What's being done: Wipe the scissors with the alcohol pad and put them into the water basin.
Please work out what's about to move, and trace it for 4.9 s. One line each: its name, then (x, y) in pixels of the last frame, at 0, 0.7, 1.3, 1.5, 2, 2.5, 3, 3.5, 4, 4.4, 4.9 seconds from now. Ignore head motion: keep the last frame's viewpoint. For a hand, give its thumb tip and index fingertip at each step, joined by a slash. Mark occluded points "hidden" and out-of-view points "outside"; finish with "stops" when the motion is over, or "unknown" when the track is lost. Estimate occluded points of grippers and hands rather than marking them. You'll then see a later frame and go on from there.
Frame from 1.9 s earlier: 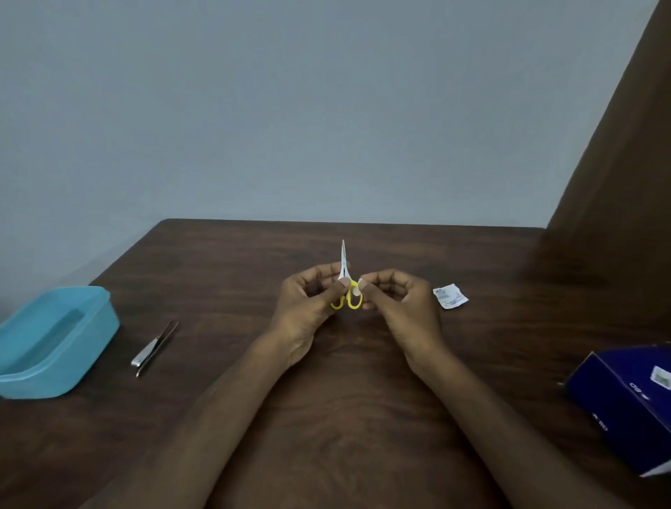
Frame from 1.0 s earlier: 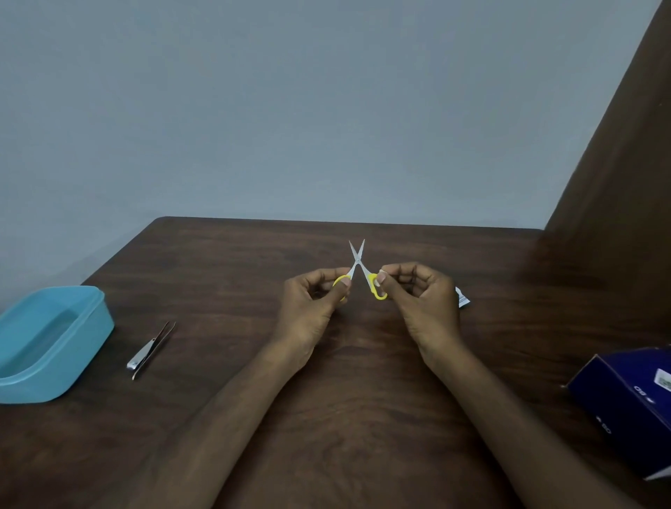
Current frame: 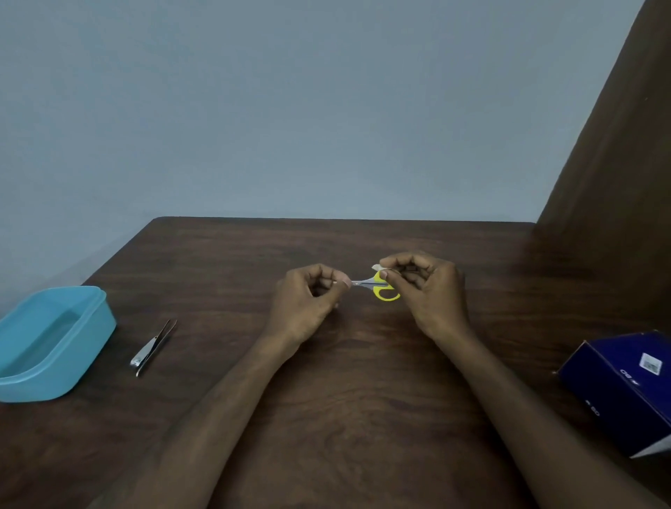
small yellow-handled scissors: (370, 283) (365, 264) (366, 264) (369, 268) (370, 272) (366, 267) (367, 275) (378, 282) stops
white alcohol pad: (377, 269) (356, 268) (357, 273) (369, 269) (373, 268) (393, 253) (377, 259) (398, 247) (379, 264) (385, 258) (388, 263)
left hand: (344, 281)/(346, 284) (347, 276)/(350, 281) (350, 275)/(352, 278) (353, 277)/(354, 279) (355, 282)/(359, 278) (351, 277)/(355, 275) (359, 282)/(362, 293) (366, 293)/(365, 297) stops
right hand: (382, 274)/(383, 265) (366, 276)/(361, 270) (364, 276)/(365, 279) (376, 269)/(381, 275) (377, 271)/(381, 274) (393, 253)/(398, 259) (380, 263)/(384, 265) (401, 247)/(405, 253) (381, 267)/(387, 270) (387, 264)/(391, 267) (390, 266)/(396, 269)

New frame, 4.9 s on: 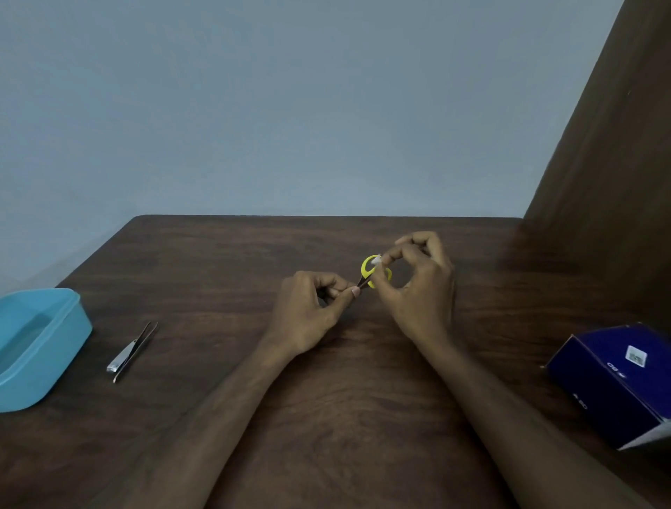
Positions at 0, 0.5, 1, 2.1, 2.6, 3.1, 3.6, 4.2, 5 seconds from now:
small yellow-handled scissors: (367, 279) (364, 278) (365, 279) (356, 267) (357, 269) (357, 268) (351, 263) stops
white alcohol pad: (376, 260) (371, 266) (367, 261) (364, 273) (362, 271) (379, 258) (384, 257) (375, 255) (363, 270)
left hand: (354, 288)/(351, 297) (352, 287)/(352, 293) (355, 288)/(353, 295) (348, 278)/(347, 287) (350, 279)/(348, 291) (347, 278)/(345, 291) (341, 275)/(342, 286) stops
right hand: (379, 263)/(385, 266) (374, 268)/(380, 272) (371, 263)/(377, 268) (368, 274)/(373, 276) (367, 271)/(372, 275) (381, 263)/(386, 266) (390, 261)/(396, 263) (384, 259)/(382, 257) (369, 267)/(379, 269)

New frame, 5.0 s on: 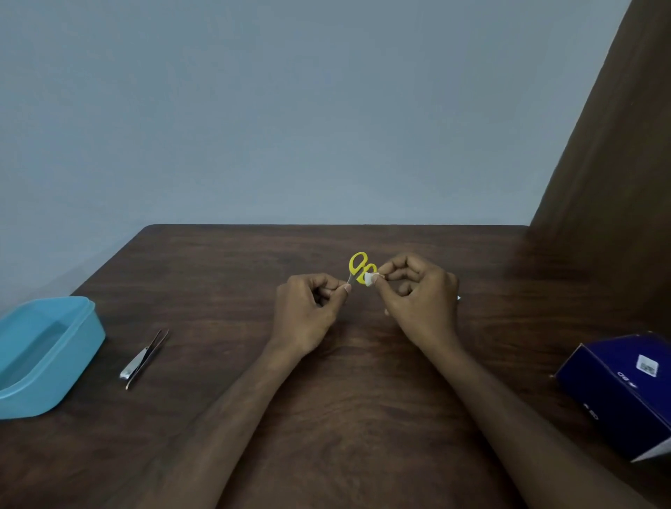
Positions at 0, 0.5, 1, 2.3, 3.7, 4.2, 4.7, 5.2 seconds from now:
small yellow-handled scissors: (355, 274) (367, 284) (371, 285) (366, 288) (368, 288) (368, 289) (368, 290) (361, 278)
white alcohol pad: (370, 278) (380, 284) (395, 253) (365, 276) (395, 263) (374, 277) (371, 277) (364, 283)
left hand: (347, 285)/(347, 294) (356, 295)/(357, 301) (358, 296)/(357, 308) (355, 298)/(354, 305) (355, 295)/(353, 302) (359, 297)/(350, 309) (357, 298)/(349, 311) (352, 290)/(351, 301)
right hand: (376, 275)/(386, 278) (385, 279)/(392, 278) (403, 250)/(409, 256) (372, 273)/(370, 280) (403, 262)/(402, 266) (371, 273)/(376, 283) (374, 282)/(376, 285) (365, 285)/(366, 284)

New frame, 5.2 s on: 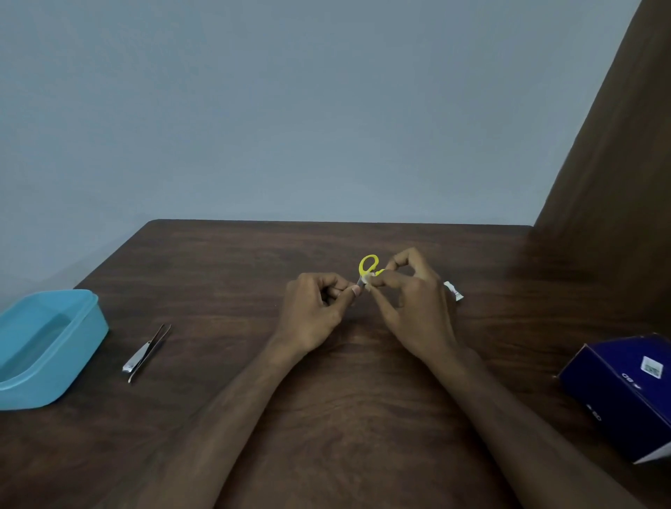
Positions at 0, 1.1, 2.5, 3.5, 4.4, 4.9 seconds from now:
small yellow-handled scissors: (364, 275) (350, 259) (316, 278) (347, 280) stops
white alcohol pad: (367, 280) (373, 267) (372, 268) (381, 258) (356, 275) (376, 276)
left hand: (355, 287)/(354, 298) (347, 271)/(351, 277) (301, 265)/(311, 261) (339, 267)/(345, 272) (344, 272)/(347, 274) (340, 269)/(342, 271)
right hand: (368, 283)/(368, 282) (379, 264)/(376, 270) (379, 264)/(378, 273) (393, 263)/(386, 251) (369, 281)/(360, 273) (383, 282)/(376, 273)

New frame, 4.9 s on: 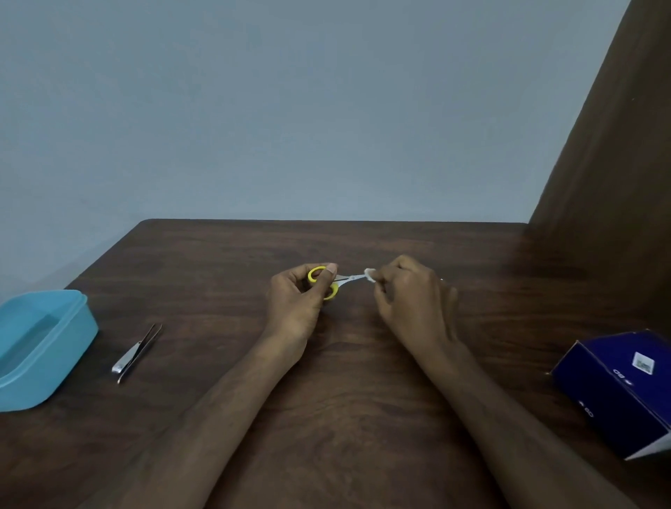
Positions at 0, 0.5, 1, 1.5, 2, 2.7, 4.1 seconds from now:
small yellow-handled scissors: (339, 281) (335, 281) (334, 278) (335, 273) (339, 276) (346, 280) (369, 285)
white alcohol pad: (369, 274) (344, 274) (344, 273) (350, 271) (355, 268) (388, 255) (386, 251)
left hand: (333, 267)/(335, 270) (331, 266)/(335, 269) (323, 263)/(332, 269) (327, 264)/(341, 273) (323, 263)/(337, 268) (345, 263)/(355, 258) (375, 299)/(356, 304)
right hand: (376, 280)/(370, 271) (353, 286)/(347, 279) (357, 284)/(346, 271) (337, 292)/(330, 288) (364, 274)/(354, 265) (390, 260)/(390, 260) (391, 258)/(391, 256)

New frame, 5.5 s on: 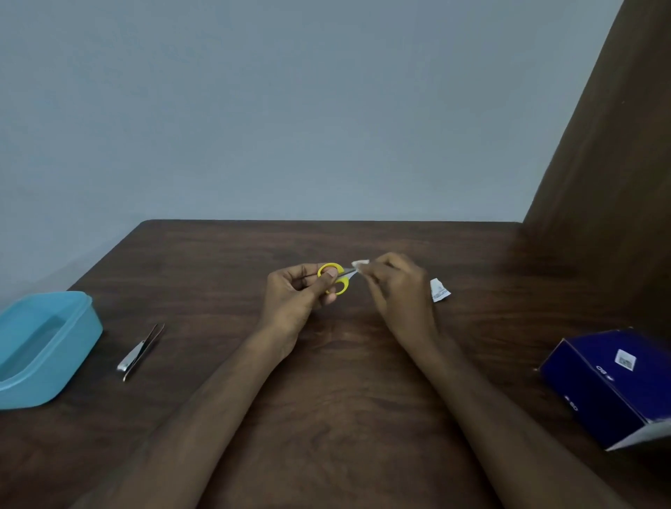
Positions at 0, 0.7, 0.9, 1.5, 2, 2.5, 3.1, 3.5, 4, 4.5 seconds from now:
small yellow-handled scissors: (345, 275) (340, 277) (343, 274) (345, 270) (356, 269) (341, 255) (344, 261) (354, 268) stops
white alcohol pad: (360, 264) (363, 265) (354, 265) (373, 253) (399, 248) (367, 268) (376, 263) (382, 260) (371, 251) (362, 260)
left hand: (333, 273)/(335, 271) (329, 274)/(331, 273) (332, 270)/(335, 270) (331, 267)/(334, 267) (339, 267)/(333, 260) (333, 267)/(339, 255) (345, 269)/(342, 272) (339, 256)/(351, 271) (344, 267)/(356, 282) (340, 266)/(353, 277)
right hand: (370, 273)/(361, 263) (370, 268)/(368, 265) (365, 274)/(359, 271) (377, 259)/(371, 249) (395, 254)/(393, 263) (371, 274)/(371, 269) (359, 260)/(360, 265) (386, 254)/(382, 250) (375, 255)/(376, 246) (372, 262)/(366, 260)

